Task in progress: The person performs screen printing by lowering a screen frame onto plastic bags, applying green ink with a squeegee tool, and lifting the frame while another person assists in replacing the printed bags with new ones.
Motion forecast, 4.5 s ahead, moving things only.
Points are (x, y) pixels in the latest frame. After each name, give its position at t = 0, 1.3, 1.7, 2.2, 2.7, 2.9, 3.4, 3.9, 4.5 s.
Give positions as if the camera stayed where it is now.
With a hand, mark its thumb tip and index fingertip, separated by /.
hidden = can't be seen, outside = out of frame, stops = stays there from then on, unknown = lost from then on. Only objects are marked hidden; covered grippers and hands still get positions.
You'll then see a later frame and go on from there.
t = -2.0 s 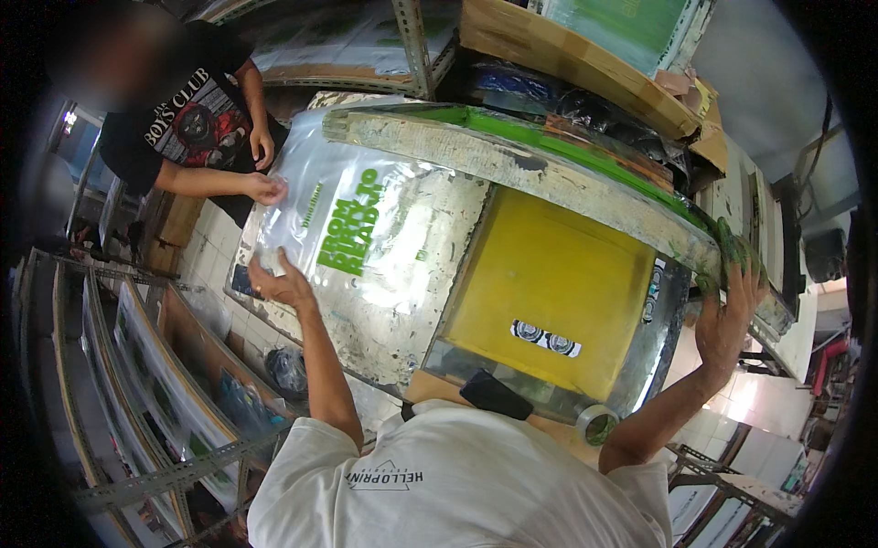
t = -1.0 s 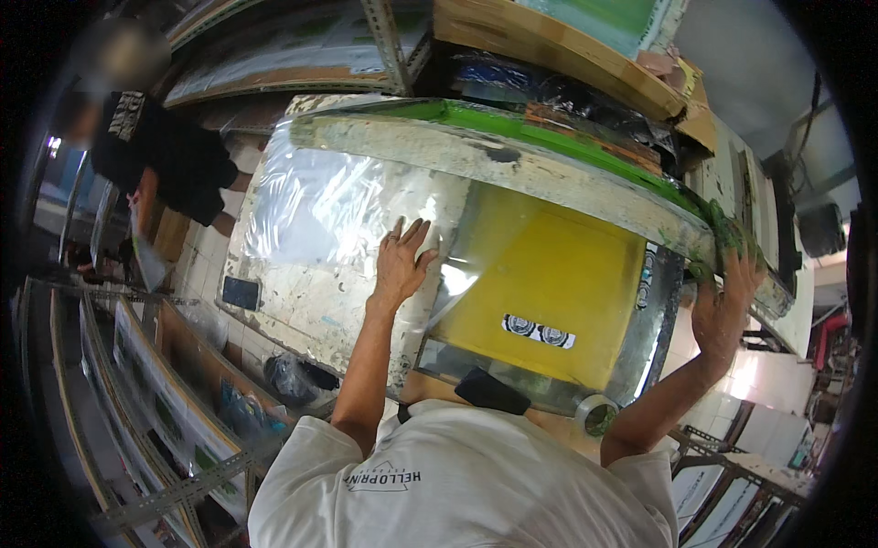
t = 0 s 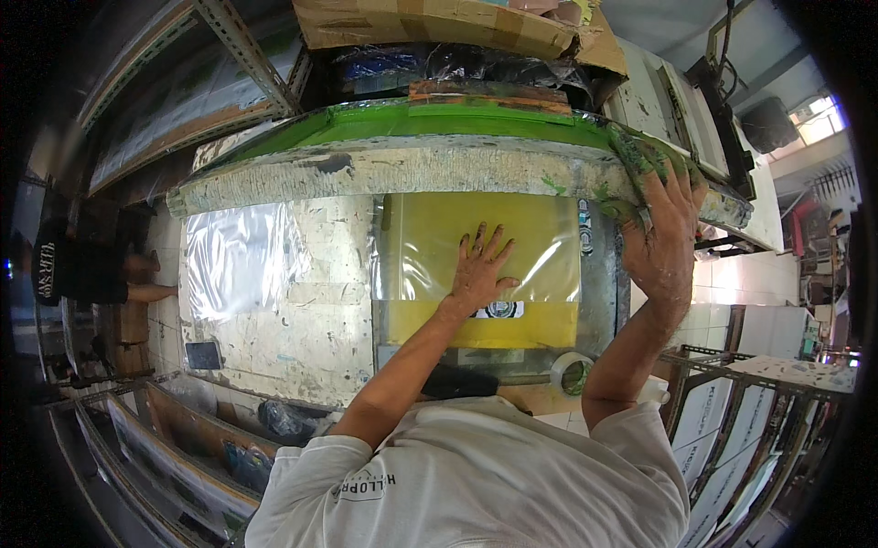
screen printing frame with green ink: (453, 134) (451, 194) (449, 214) (438, 217) (447, 215) stops
wooden squeegee: (488, 97) (488, 97) (488, 97) (481, 112) (486, 198) (494, 286) (499, 288) (494, 174) (483, 121)
left hand: (516, 282)/(512, 242) (304, 286)/(270, 268) (336, 326)/(284, 316) (344, 325)/(290, 317) (347, 326)/(293, 315) (348, 326)/(294, 315) (351, 325)/(287, 311) (344, 327)/(296, 314) (337, 331)/(293, 319)
right hand: (621, 208)/(636, 162) (586, 305)/(591, 268) (539, 264)/(539, 224) (493, 121)/(482, 96) (502, 206)/(489, 191) (514, 291)/(503, 277) (509, 304)/(500, 273) (488, 189)/(495, 155) (482, 138)/(475, 99)

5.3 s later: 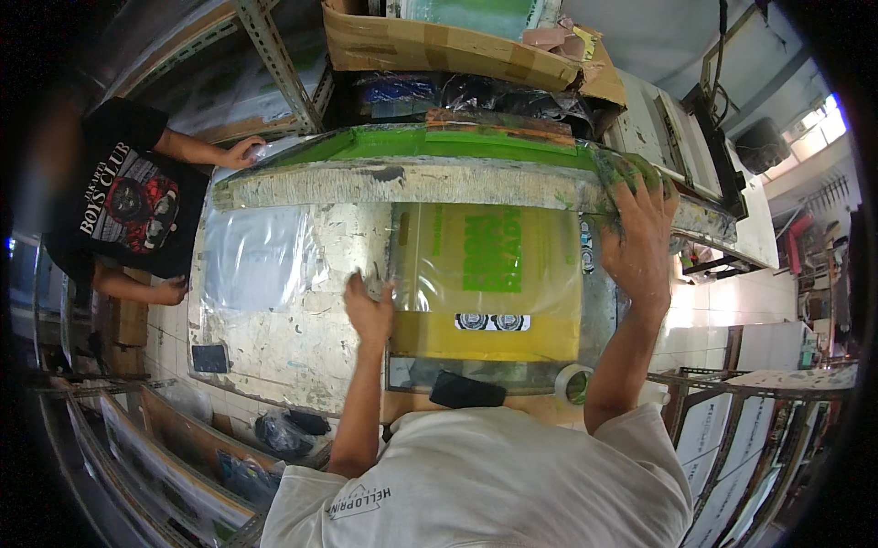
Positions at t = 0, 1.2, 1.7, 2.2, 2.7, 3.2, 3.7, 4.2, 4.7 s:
screen printing frame with green ink: (464, 153) (452, 148) (447, 140) (451, 147) (456, 155) (471, 159) (473, 159) (471, 159) (461, 226)
clear plastic bag: (487, 253) (237, 240) (116, 216) (116, 216) hidden hidden hidden hidden hidden
clear plastic bag: hidden hidden (242, 247) (292, 251) (427, 249) (494, 254) (497, 254) (491, 257) hidden
left hand: (384, 282)/(361, 269) (248, 313)/(235, 314) (287, 292)/(284, 292) (386, 274)/(370, 249) (470, 286)/(469, 250) (515, 296)/(517, 262) (505, 298)/(509, 260) (490, 299)/(483, 244) (332, 313)/(297, 294)
right hand: (612, 222)/(613, 176) (621, 214)/(624, 170) (628, 207)/(635, 165) (627, 209)/(634, 166) (614, 215)/(622, 172) (610, 210)/(616, 167) (606, 212)/(614, 168) (608, 220)/(614, 178) (558, 337)/(561, 297)

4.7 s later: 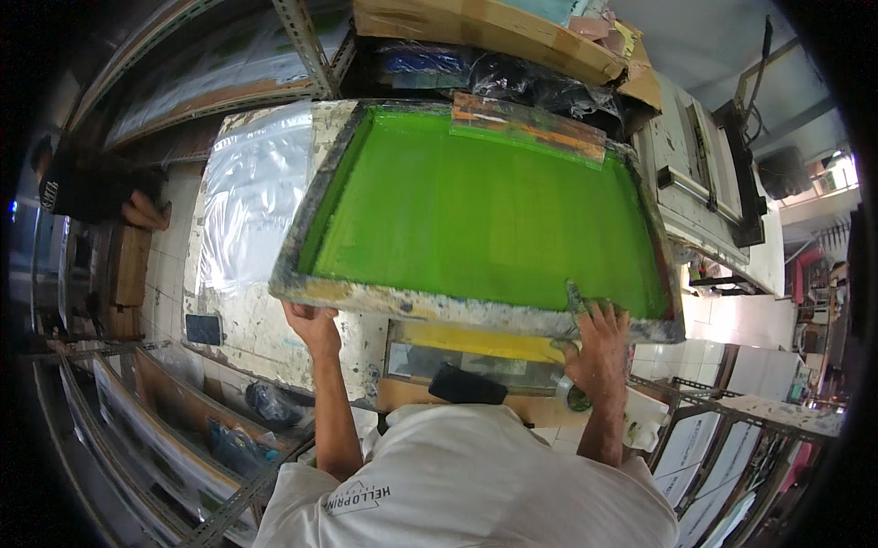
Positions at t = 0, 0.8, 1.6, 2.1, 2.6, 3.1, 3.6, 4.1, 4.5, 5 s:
screen printing frame with green ink: (477, 212) (463, 217) (478, 219) (475, 221) (475, 221) (477, 220) (498, 159) (502, 130) (502, 130) (476, 125)
wooden squeegee: (528, 127) (522, 127) (528, 301) (520, 259) (522, 142) (535, 115) stops
clear plastic bag: hidden hidden hidden hidden hidden hidden (514, 262) (512, 247) (500, 237) (304, 237)
left hand: (333, 297)/(297, 273) (360, 320)/(309, 304) (362, 318)/(310, 297) (357, 320)/(315, 302) (355, 322)/(311, 306) (346, 321)/(299, 306) (289, 227)/(243, 211) (407, 284)/(400, 279) (368, 250)/(368, 250) (229, 295)/(215, 301)
right hand: (569, 346)/(577, 305) (529, 139)/(518, 113) (542, 316)/(536, 294) (526, 277)/(524, 243) (524, 158)/(524, 123) (539, 229)/(537, 171) (636, 262)/(642, 217) (651, 223)/(660, 170) (655, 219)/(663, 171) (653, 226)/(666, 181)

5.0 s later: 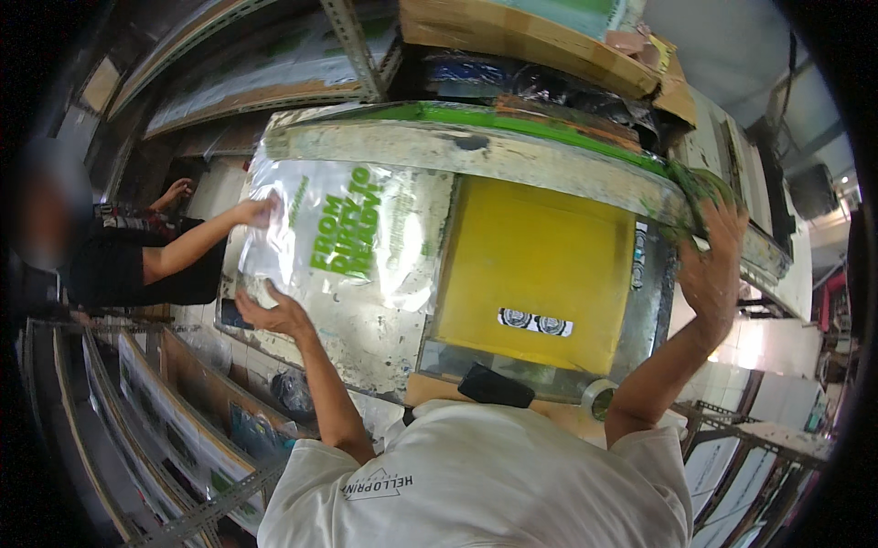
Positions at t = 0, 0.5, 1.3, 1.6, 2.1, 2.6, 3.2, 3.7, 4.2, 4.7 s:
screen printing frame with green ink: (514, 134) (516, 134) (523, 142) (535, 143) (534, 145) (537, 146) (517, 217) (510, 223) (508, 224) (513, 229)
wooden squeegee: (568, 122) (568, 122) (568, 122) (568, 122) (568, 122) (568, 122) (568, 122) (559, 135) (559, 178) (554, 307)
clear plastic bag: (346, 233) (163, 156) hidden hidden hidden hidden hidden hidden hidden hidden
clear plastic bag: hidden (304, 208) (483, 247) (536, 247) (537, 257) (541, 257) hidden hidden hidden hidden
left hand: (267, 284)/(252, 288) (315, 261)/(313, 260) (494, 272)/(491, 229) (538, 269)/(541, 227) (545, 287)/(553, 245) (535, 303)/(545, 248) (371, 289)/(327, 261) (401, 316)/(347, 294) stops
right hand: (680, 233)/(692, 190) (692, 230)/(701, 188) (680, 231)/(693, 188) (681, 224)/(690, 179) (680, 227)/(690, 183) (680, 230)/(690, 186) (600, 348)/(607, 309) (573, 148)/(567, 121) (570, 188)/(559, 171) (571, 321)/(567, 299)

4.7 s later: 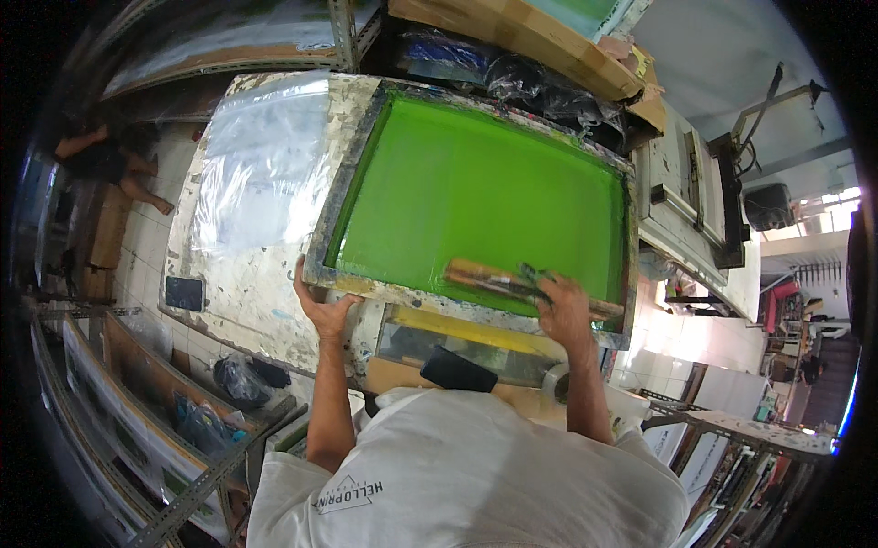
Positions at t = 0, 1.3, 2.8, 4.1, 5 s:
screen printing frame with green ink: (480, 212) (478, 214) (512, 131) (480, 118) (503, 137)
wooden squeegee: (532, 290) (537, 134) (548, 113) stops
clear plastic bag: hidden hidden (516, 232) (137, 105) hidden
clear plastic bag: hidden hidden hidden (263, 172) (494, 235)
left hand: (362, 294)/(305, 265) (349, 296)/(306, 273) (423, 235)/(420, 239) (274, 222)/(273, 221) (500, 272)/(511, 237)
right hand: (539, 306)/(536, 284) (527, 147)/(536, 111) (655, 223)/(673, 176) (657, 227)/(676, 184) (650, 230)/(670, 186)

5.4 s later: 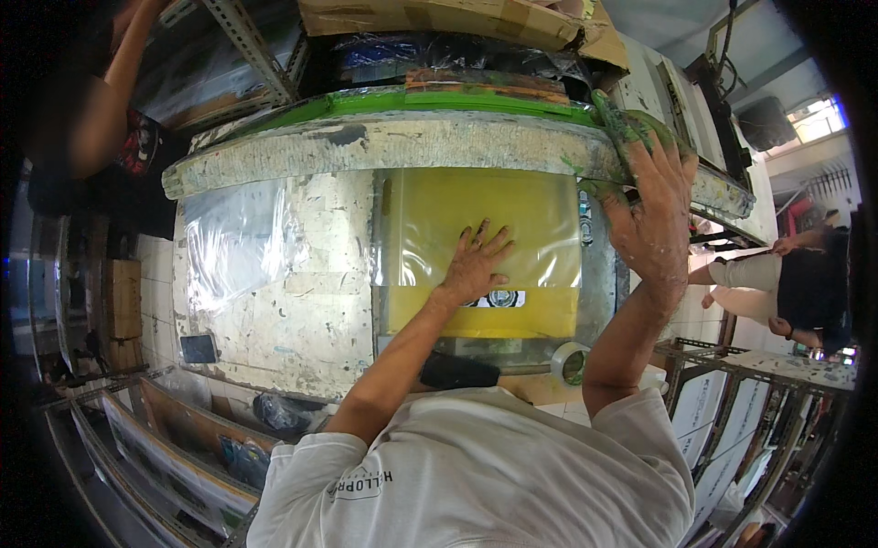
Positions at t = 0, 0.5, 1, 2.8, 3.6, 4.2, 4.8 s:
screen printing frame with green ink: (457, 116) (457, 119) (449, 134) (454, 203) (450, 203) (454, 206) (460, 136)
wooden squeegee: (487, 86) (487, 86) (487, 86) (495, 286) (487, 181) (481, 108) (478, 85)
left hand: (505, 280)/(511, 244) (485, 272)/(488, 231) (470, 271)/(442, 219) (339, 316)/(298, 304) (337, 319)/(298, 308) (334, 322)/(298, 309) (275, 229)/(217, 217)
right hand: (606, 186)/(623, 135) (607, 189)/(620, 135) (600, 216)/(610, 170) (517, 293)/(506, 279) (499, 204)/(496, 166) (480, 122)/(477, 85) (611, 220)/(610, 169)

